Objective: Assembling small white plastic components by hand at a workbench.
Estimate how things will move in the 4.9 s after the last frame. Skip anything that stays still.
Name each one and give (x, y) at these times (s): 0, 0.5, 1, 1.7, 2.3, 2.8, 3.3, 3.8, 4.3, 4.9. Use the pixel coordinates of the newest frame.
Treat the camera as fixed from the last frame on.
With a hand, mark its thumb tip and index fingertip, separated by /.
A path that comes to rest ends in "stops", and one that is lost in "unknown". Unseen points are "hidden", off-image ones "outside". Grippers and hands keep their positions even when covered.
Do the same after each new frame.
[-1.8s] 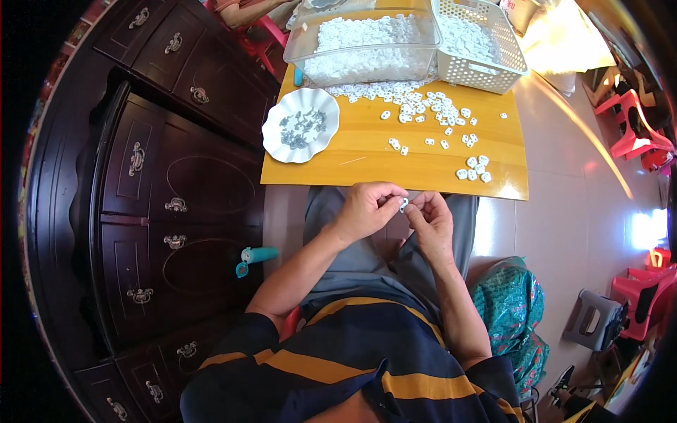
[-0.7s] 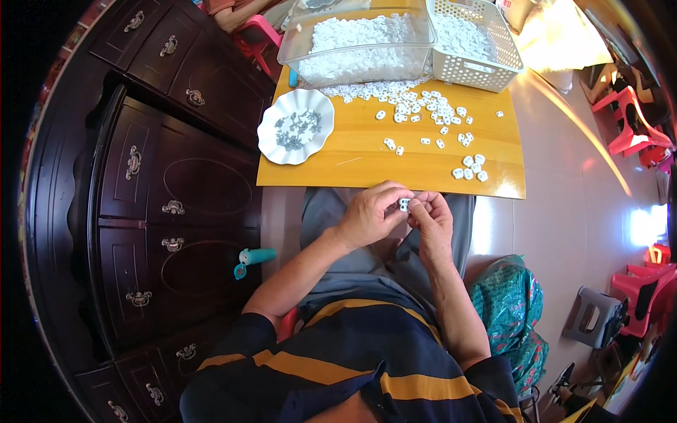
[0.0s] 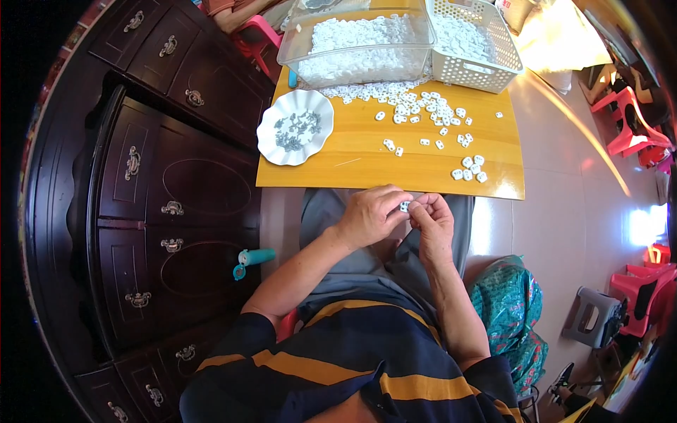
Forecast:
small white plastic shell: (404, 205) (406, 204) (409, 199) (411, 200) (410, 201) (417, 197) (411, 200) (410, 201) (409, 198) hidden
left hand: (407, 214)/(408, 198) (408, 213)/(410, 197) (409, 209)/(413, 193) (410, 207)/(413, 189) (407, 209)/(412, 190) (406, 209)/(408, 191) (408, 207)/(411, 196) (407, 209)/(407, 196) (400, 208)/(397, 189) (400, 212)/(399, 195)
right hand: (413, 203)/(418, 202) (416, 202)/(420, 203) (418, 200)/(423, 201) (420, 202)/(425, 202) (421, 202)/(427, 205) (425, 198)/(425, 193) (415, 203)/(409, 194) (417, 200)/(410, 192) (420, 198)/(417, 193) unknown

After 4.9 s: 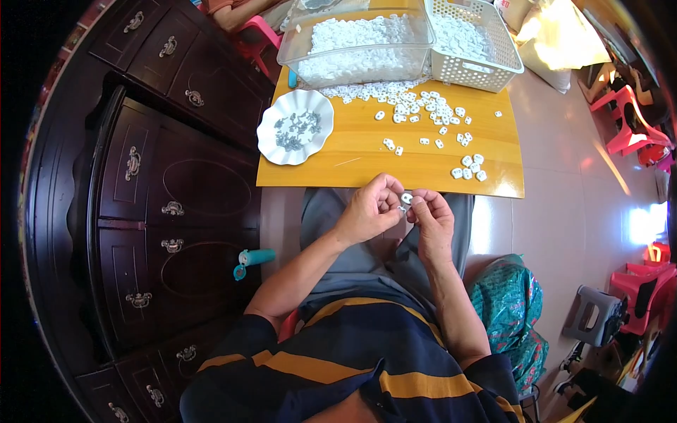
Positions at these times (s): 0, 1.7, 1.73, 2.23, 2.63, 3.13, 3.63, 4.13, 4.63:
small white plastic insert: (402, 208) hidden hidden hidden (392, 188) (402, 193) (396, 196) (393, 200) (399, 200)
left hand: (400, 211)/(399, 194) (397, 203)/(398, 196) (398, 205)/(399, 197) (398, 203)/(399, 199) (388, 190)/(388, 192) (397, 194)/(398, 196) (390, 197)/(390, 199) stops

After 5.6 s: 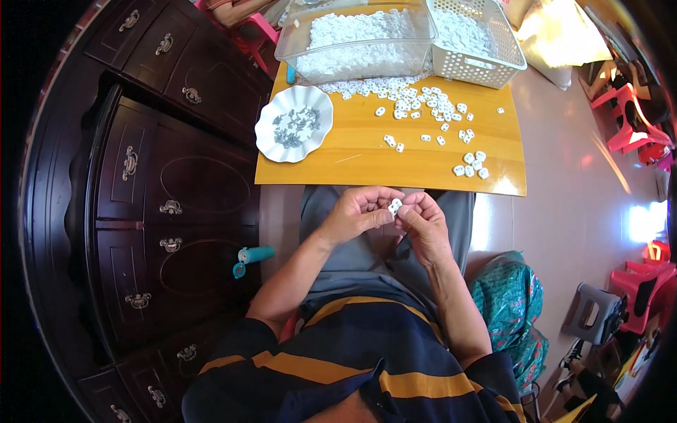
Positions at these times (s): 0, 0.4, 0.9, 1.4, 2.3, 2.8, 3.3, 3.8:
small white plastic shell: (396, 206) (394, 209) (397, 208) (423, 194) (469, 170) hidden hidden hidden
small white plastic insert: (394, 208) (392, 211) (396, 209) (422, 195) (467, 171) hidden hidden hidden
left hand: (394, 214)/(403, 198) (393, 216)/(401, 205) (398, 214)/(404, 205) (402, 194)/(404, 172) (420, 129)/(419, 122) (419, 132)/(416, 129) (408, 180)/(404, 171) (407, 191)/(406, 177)
right hand: (404, 206)/(406, 202) (401, 211)/(407, 209) (403, 210)/(409, 210) (430, 196)/(433, 192) (475, 172)/(480, 169) (457, 171)/(459, 163) (475, 150)/(477, 145) (471, 135)/(478, 138)

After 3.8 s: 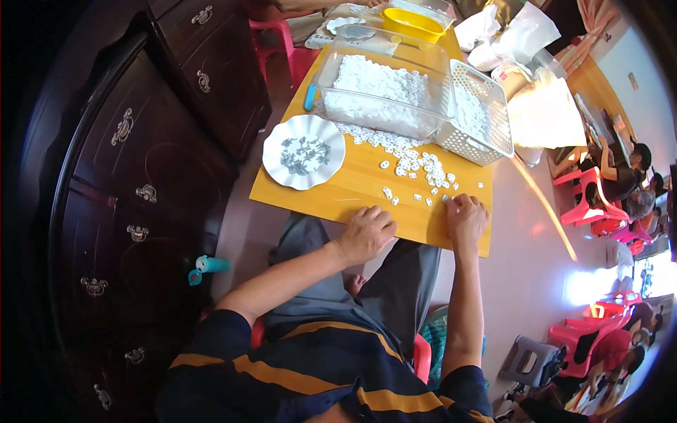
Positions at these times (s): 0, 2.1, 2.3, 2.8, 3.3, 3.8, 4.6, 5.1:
left hand: (390, 239)/(393, 226) (400, 245)/(398, 244) (398, 247)/(397, 248) (397, 249)/(396, 247) (391, 246)/(395, 246) (393, 243)/(394, 245) (396, 247)/(398, 244) (380, 167)/(383, 154)
right hand: (452, 201)/(457, 204) (403, 252)/(400, 252) (404, 252)/(400, 255) (402, 251)/(396, 252) (401, 251)/(396, 248) (399, 252)/(395, 248) (399, 252)/(396, 249) (404, 250)/(401, 248)

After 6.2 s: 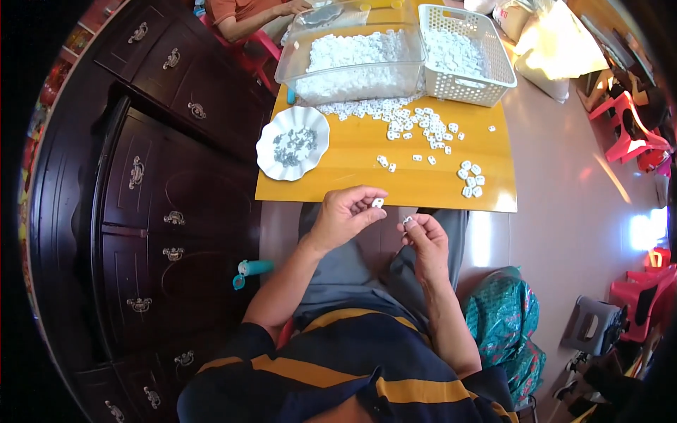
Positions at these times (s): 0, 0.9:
small white plastic insert: (407, 220) (397, 230)
white two-hole plastic shell: (378, 202) (387, 225)
left hand: (380, 212)/(384, 196) (387, 234)/(395, 218)
right hand: (410, 221)/(408, 219) (400, 230)/(395, 229)

